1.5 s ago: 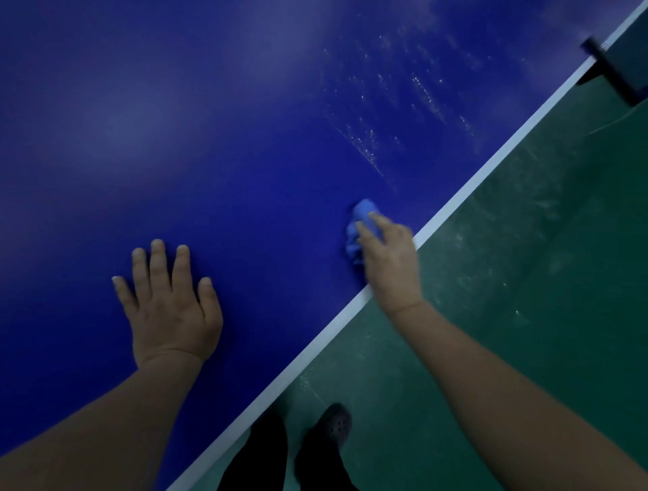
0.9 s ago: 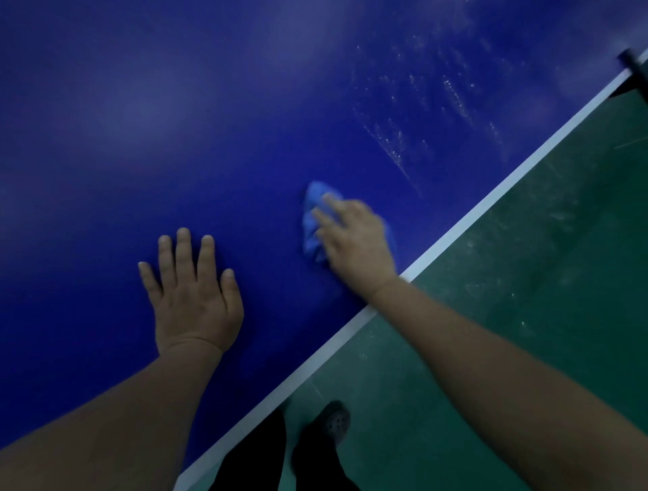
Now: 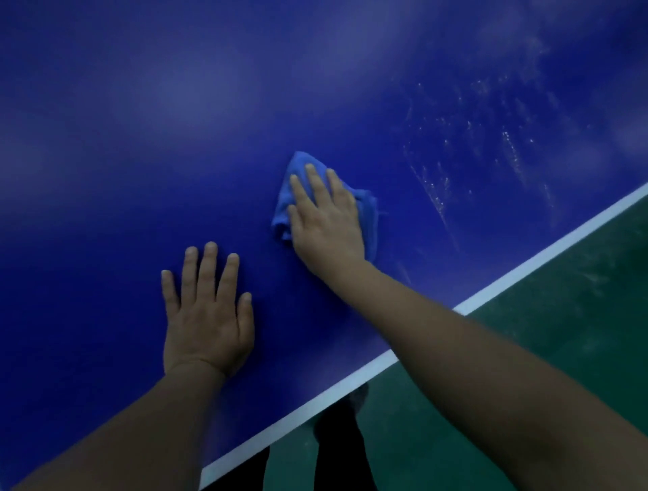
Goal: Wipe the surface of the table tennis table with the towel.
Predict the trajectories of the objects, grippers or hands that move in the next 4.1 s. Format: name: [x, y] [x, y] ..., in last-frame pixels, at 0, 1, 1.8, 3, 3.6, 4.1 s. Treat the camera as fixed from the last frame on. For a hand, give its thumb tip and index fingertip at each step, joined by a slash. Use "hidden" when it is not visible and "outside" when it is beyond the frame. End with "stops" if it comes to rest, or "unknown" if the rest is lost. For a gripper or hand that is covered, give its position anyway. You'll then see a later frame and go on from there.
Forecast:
blue towel: [322, 205] [341, 260] [319, 219] [367, 214] [461, 198] [549, 312]
left hand: [242, 293]/[224, 256] [240, 294]/[225, 257] [177, 391]/[156, 353] [306, 238]/[289, 207] [311, 238]/[293, 209] [312, 239]/[293, 208]
right hand: [292, 208]/[298, 178] [317, 280]/[300, 251] [291, 235]/[278, 206] [339, 213]/[347, 185] [440, 180]/[459, 164] [577, 292]/[570, 289]

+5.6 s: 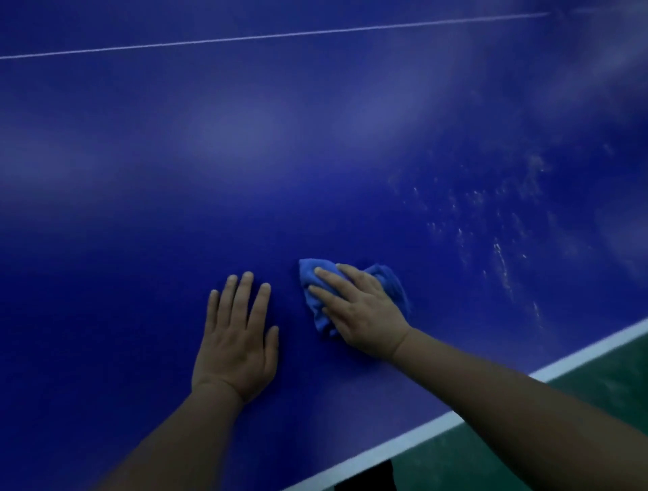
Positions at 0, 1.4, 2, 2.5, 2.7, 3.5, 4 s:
blue towel: [349, 295] [430, 73] [322, 82] [341, 74] [433, 42] [396, 205] [436, 245]
left hand: [273, 326]/[262, 286] [301, 187]/[274, 174] [300, 190]/[273, 177] [302, 189]/[274, 179] [302, 188]/[274, 176] [302, 186]/[275, 174] [307, 187]/[277, 170]
right hand: [326, 306]/[314, 284] [415, 65]/[416, 51] [309, 87]/[299, 70] [330, 80]/[322, 63] [421, 28]/[424, 21] [397, 224]/[370, 212] [434, 267]/[409, 255]

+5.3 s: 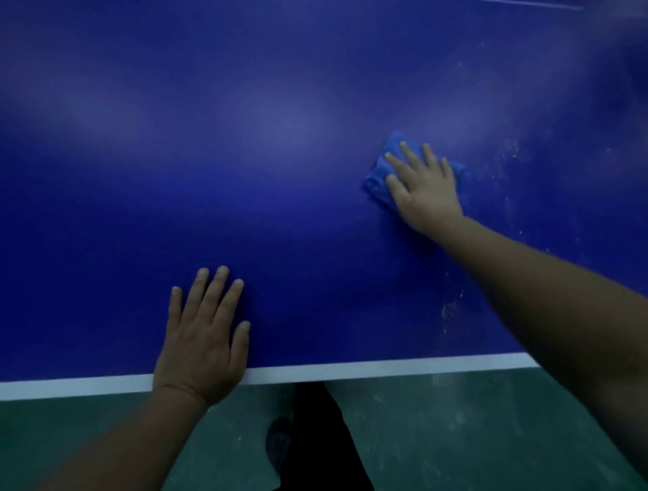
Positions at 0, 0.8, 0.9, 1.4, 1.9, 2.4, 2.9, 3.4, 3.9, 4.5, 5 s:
blue towel: [413, 178] [414, 308] [511, 304] [529, 311] [450, 282] [439, 265] [443, 116] [440, 53] [400, 39] [463, 13] [486, 12]
left hand: [243, 322]/[234, 283] [242, 322]/[232, 283] [242, 322]/[232, 283] [243, 322]/[234, 280] [245, 325]/[234, 282] [293, 330]/[268, 287] [384, 136]/[358, 116] [381, 118]/[360, 104] [376, 122]/[357, 108] stops
right hand: [387, 178]/[384, 154] [394, 318]/[387, 284] [485, 291]/[493, 267] [503, 294]/[514, 272] [425, 286]/[425, 255] [419, 282]/[400, 256] [429, 125]/[410, 112] [423, 60]/[411, 50] [383, 45]/[376, 28] [448, 2]/outside [467, 2]/outside

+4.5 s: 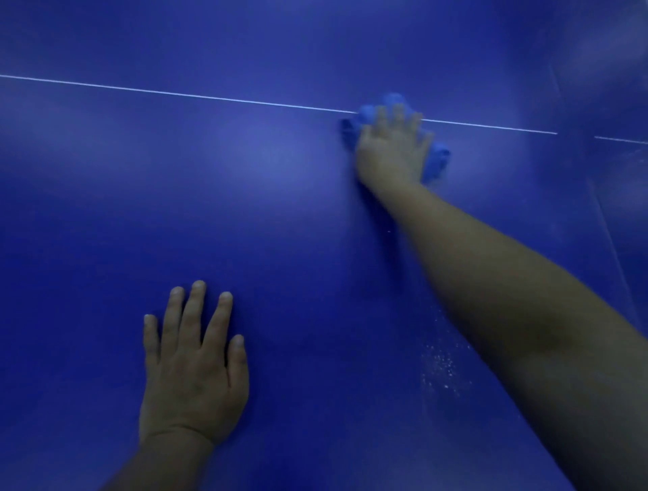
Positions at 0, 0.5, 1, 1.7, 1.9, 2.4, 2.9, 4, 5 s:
blue towel: [395, 140] [426, 140] [436, 203] [393, 183] [350, 279] [440, 304] [411, 292] [451, 346] outside
left hand: [234, 335]/[218, 296] [235, 333]/[217, 295] [236, 333]/[220, 294] [234, 335]/[217, 294] [232, 335]/[215, 295] [232, 336]/[215, 296] [231, 333]/[214, 293] [206, 423]/[200, 367] outside
right hand: [373, 128]/[387, 108] [399, 128]/[414, 109] [411, 215]/[405, 185] [359, 197]/[351, 168] [350, 308]/[323, 285] [416, 322]/[398, 289] [399, 315]/[376, 283] [423, 363]/[408, 314] outside

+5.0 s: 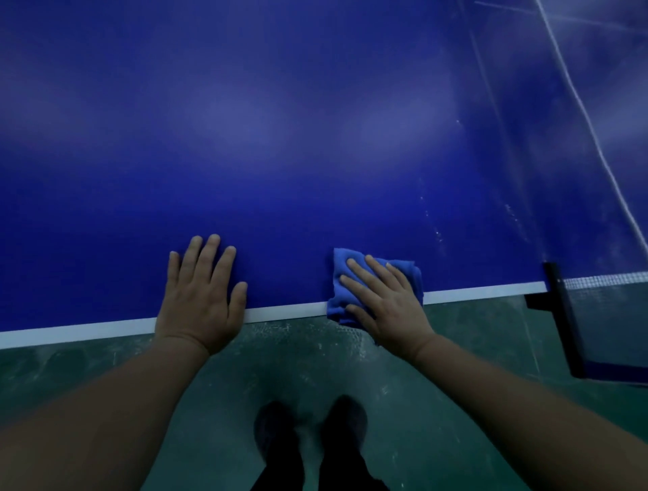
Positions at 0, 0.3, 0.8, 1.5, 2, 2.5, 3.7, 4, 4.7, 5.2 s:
blue towel: [374, 289] [399, 327] [399, 290] [423, 251] [338, 244] [421, 195] [374, 260] [421, 243] [414, 81] [397, 42]
left hand: [241, 283]/[224, 251] [243, 284]/[226, 250] [245, 284]/[227, 251] [246, 282]/[228, 250] [245, 283]/[227, 252] [245, 283]/[226, 251] [247, 283]/[228, 251] [248, 284]/[227, 254] [356, 79]/[337, 66] [350, 53]/[331, 40]
right hand: [349, 301]/[344, 273] [397, 338]/[388, 314] [382, 294]/[387, 280] [408, 245]/[411, 234] [315, 250]/[314, 229] [409, 178]/[422, 167] [356, 265]/[354, 246] [399, 248]/[396, 228] [399, 84]/[392, 75] [382, 41]/[377, 35]

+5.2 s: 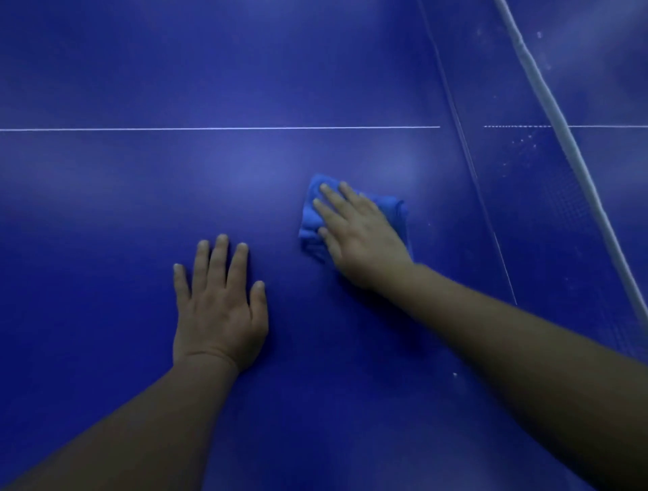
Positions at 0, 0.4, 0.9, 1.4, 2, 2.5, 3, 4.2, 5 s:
blue towel: [351, 222] [303, 154] [350, 133] [392, 129] [395, 170] [422, 242] [385, 275] [462, 333] outside
left hand: [258, 281]/[239, 242] [257, 284]/[238, 250] [256, 283]/[237, 250] [259, 284]/[237, 249] [262, 282]/[241, 244] [262, 282]/[241, 245] [259, 282]/[238, 246] [264, 292]/[246, 249] [239, 429]/[245, 367]
right hand: [325, 229]/[324, 206] [275, 149]/[283, 126] [325, 121]/[338, 101] [369, 111]/[398, 102] [372, 146]/[401, 136] [399, 214]/[428, 203] [354, 256]/[380, 235] [439, 306]/[467, 288] outside

